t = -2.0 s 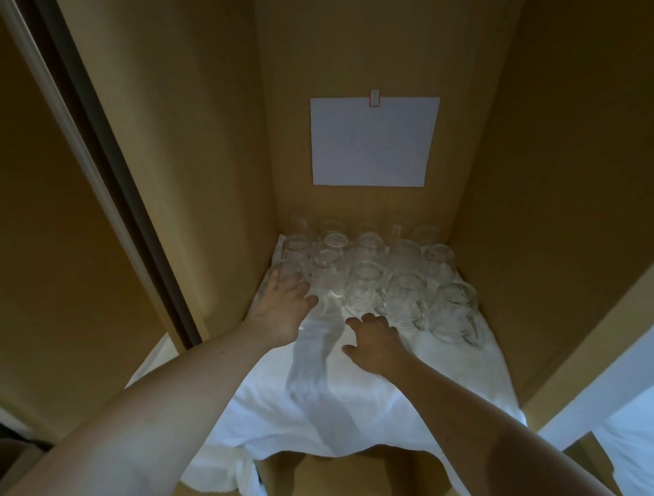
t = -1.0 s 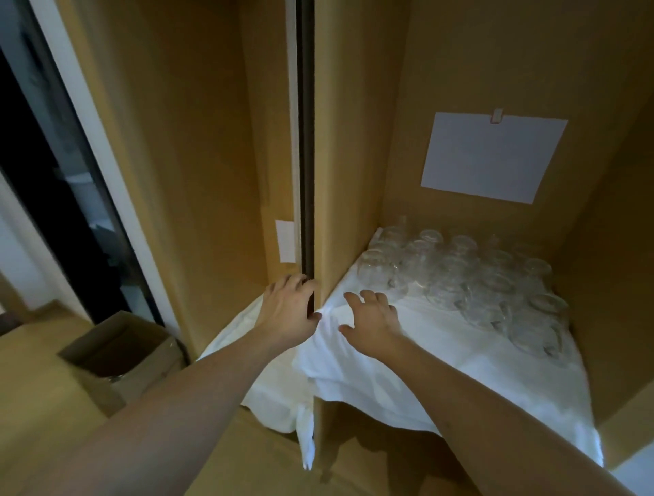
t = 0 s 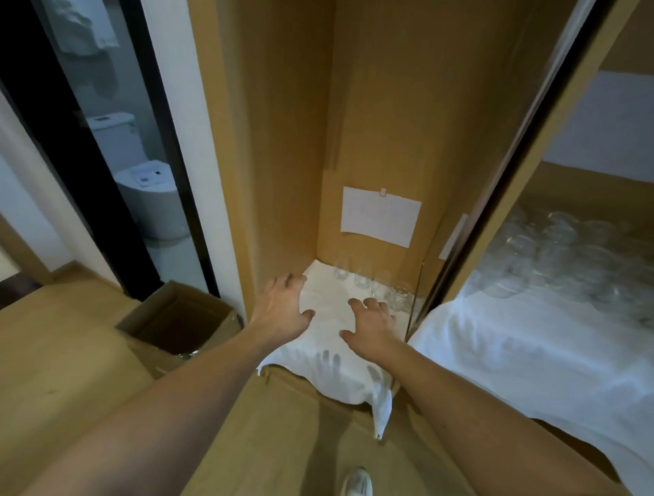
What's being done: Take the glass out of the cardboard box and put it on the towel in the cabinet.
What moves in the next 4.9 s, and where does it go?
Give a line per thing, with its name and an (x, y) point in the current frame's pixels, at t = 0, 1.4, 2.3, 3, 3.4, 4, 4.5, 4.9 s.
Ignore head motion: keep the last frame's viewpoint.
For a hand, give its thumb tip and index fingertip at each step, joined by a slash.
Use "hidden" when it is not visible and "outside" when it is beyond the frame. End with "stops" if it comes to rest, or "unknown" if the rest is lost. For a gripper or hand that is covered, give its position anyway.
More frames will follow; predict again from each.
clear glass tumbler: (341, 269) (341, 269) (341, 269) (337, 267) (334, 252) (330, 211) (323, 171) (368, 196)
clear glass tumbler: (365, 277) (365, 277) (365, 277) (362, 280) (362, 265) (366, 226) (378, 186) (418, 214)
left hand: (315, 308)/(302, 277) (336, 243)/(333, 230) (345, 262)/(334, 250) (347, 261)/(340, 249) (344, 240)/(334, 234) (333, 194)/(323, 183) (317, 126)/(311, 124) (372, 141)/(366, 144)
right hand: (341, 328)/(351, 301) (353, 259)/(367, 257) (355, 265)/(372, 260) (354, 272)/(368, 267) (351, 254)/(365, 251) (351, 207)/(375, 205) (361, 138)/(394, 151) (405, 158)/(450, 166)

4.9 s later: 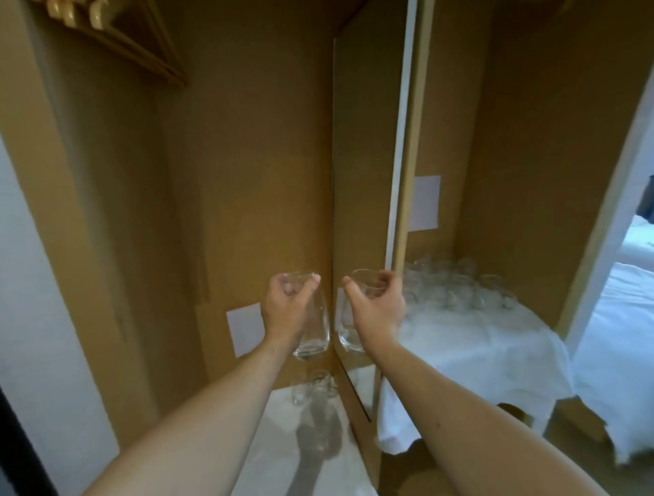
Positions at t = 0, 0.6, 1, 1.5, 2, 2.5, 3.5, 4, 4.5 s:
clear glass tumbler: (308, 315) (460, 358) (458, 339) (449, 312) (445, 309) (445, 306) (448, 283) (441, 301) (433, 308)
clear glass tumbler: (359, 311) (525, 360) (512, 349) (486, 314) (474, 304) (465, 306) (478, 266) (477, 271) (458, 300)
left hand: (317, 274)/(297, 275) (478, 315)/(442, 312) (479, 313)/(441, 304) (467, 307)/(438, 292) (469, 318)/(435, 301) (469, 310)/(433, 297) (451, 292)/(441, 265) (441, 309)/(439, 283) (435, 313)/(435, 287)
right hand: (345, 276)/(375, 269) (514, 321)/(531, 312) (496, 314)/(516, 311) (472, 293)/(492, 290) (463, 306)/(480, 294) (461, 317)/(470, 307) (475, 277)/(484, 262) (481, 282)/(484, 259) (459, 307)/(445, 277)

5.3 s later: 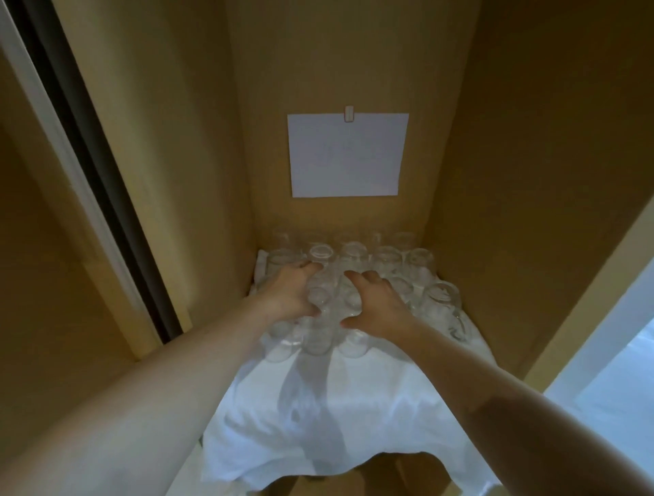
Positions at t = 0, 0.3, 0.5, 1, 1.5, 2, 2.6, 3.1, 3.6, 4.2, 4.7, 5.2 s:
clear glass tumbler: hidden hidden hidden hidden hidden (222, 362) (222, 362) (222, 362) (222, 362) (222, 362) (222, 362) (208, 366)
left hand: (324, 313)/(322, 262) (305, 305)/(299, 264) (287, 328)/(271, 283) (193, 441)/(172, 373) outside outside (25, 467)/(17, 421) (85, 399)/(90, 365) (131, 365)/(132, 340) (191, 363)/(185, 347) (215, 372)/(215, 350) (207, 370)/(201, 358)
right hand: (339, 324)/(347, 270) (319, 320)/(323, 270) (284, 340)/(291, 285) (208, 437)/(228, 354) outside outside outside/(81, 429) (101, 420)/(135, 376) (135, 404)/(170, 381) (200, 375)/(225, 367) (226, 374)/(254, 350) (222, 379)/(256, 371)

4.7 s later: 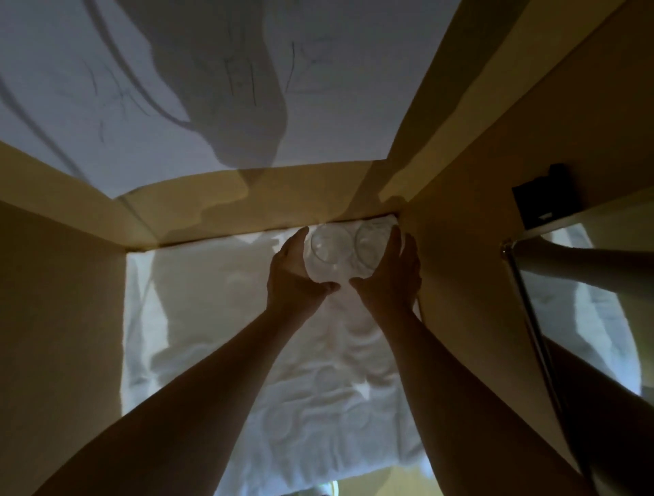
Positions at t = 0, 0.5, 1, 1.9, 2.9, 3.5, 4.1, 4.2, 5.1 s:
clear glass tumbler: (329, 251) (314, 269) (251, 312) hidden hidden hidden hidden hidden hidden
textured glass mug with handle: (375, 245) (384, 273) (368, 320) hidden hidden hidden hidden hidden hidden
left hand: (342, 287)/(317, 234) (334, 294)/(302, 264) (292, 365)/(218, 328) unknown
right hand: (348, 275)/(400, 227) (350, 291)/(411, 268) (323, 364)/(399, 303) unknown

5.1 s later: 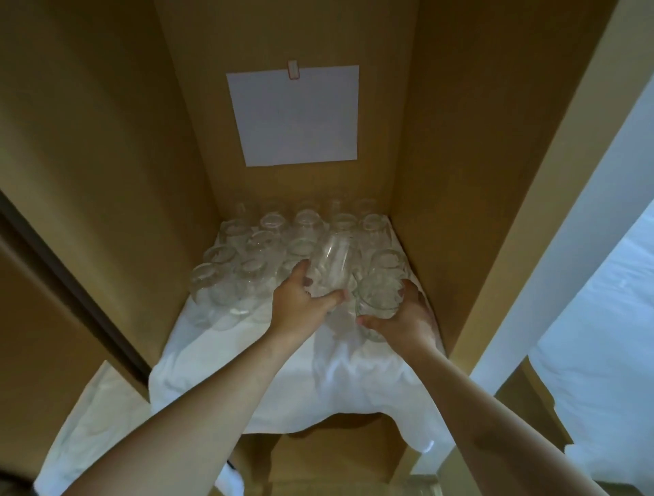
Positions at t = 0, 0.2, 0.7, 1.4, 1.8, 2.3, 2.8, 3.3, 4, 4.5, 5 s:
clear glass tumbler: (335, 266) (331, 244) (338, 267) (346, 287) (343, 288) (345, 287) (344, 288) stops
textured glass mug with handle: (380, 304) (381, 302) (381, 305) (384, 309) (383, 307) (377, 319) (384, 310) stops
left hand: (349, 290)/(313, 262) (347, 276)/(308, 244) (318, 264)/(339, 228) (323, 290)/(358, 272) (319, 293)/(348, 261) (322, 297)/(349, 259) (324, 295)/(352, 259) (323, 292)/(352, 250) (304, 258)/(298, 220) (235, 239)/(226, 206) (211, 206)/(201, 185)
right hand: (353, 316)/(404, 278) (354, 316)/(403, 279) (356, 318)/(405, 279) (370, 332)/(402, 319) (370, 329)/(388, 326) (391, 304)/(384, 325) (399, 305)/(376, 320) (396, 305)/(383, 324) (360, 263)/(370, 246) (307, 234)/(325, 206) (257, 205)/(279, 174)

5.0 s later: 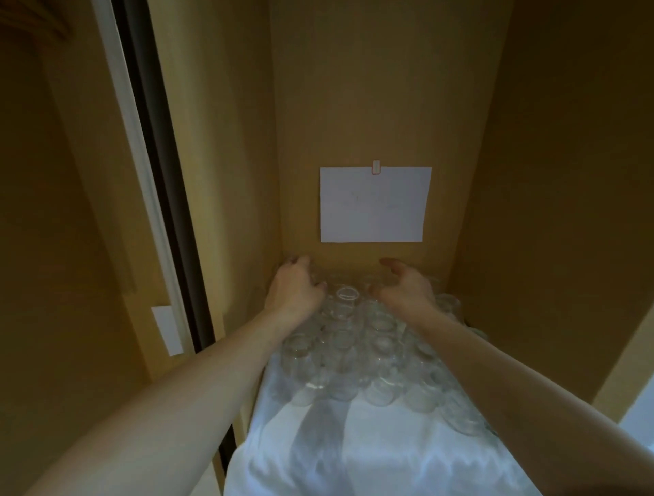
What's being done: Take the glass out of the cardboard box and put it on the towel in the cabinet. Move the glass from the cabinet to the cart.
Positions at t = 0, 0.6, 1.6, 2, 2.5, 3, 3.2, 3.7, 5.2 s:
clear drinking glass: (308, 281) (308, 281) (310, 284) (309, 280) (304, 253) (314, 227) (321, 226) (363, 283) hidden
patterned glass mug with handle: (339, 282) (339, 282) (335, 284) (335, 281) (342, 259) (355, 238) (367, 242) (425, 312) hidden
left hand: (324, 280)/(311, 260) (320, 280)/(312, 265) (319, 292)/(312, 270) (318, 290)/(311, 266) (311, 260)/(307, 232) (319, 239)/(318, 207) (327, 241)/(326, 202) (367, 291)/(372, 241) unknown
right hand: (366, 282)/(381, 255) (351, 278)/(363, 254) (329, 294)/(331, 278) (334, 296)/(332, 283) (336, 267)/(337, 243) (348, 247)/(357, 210) (359, 250)/(372, 212) (414, 323)/(431, 274) unknown

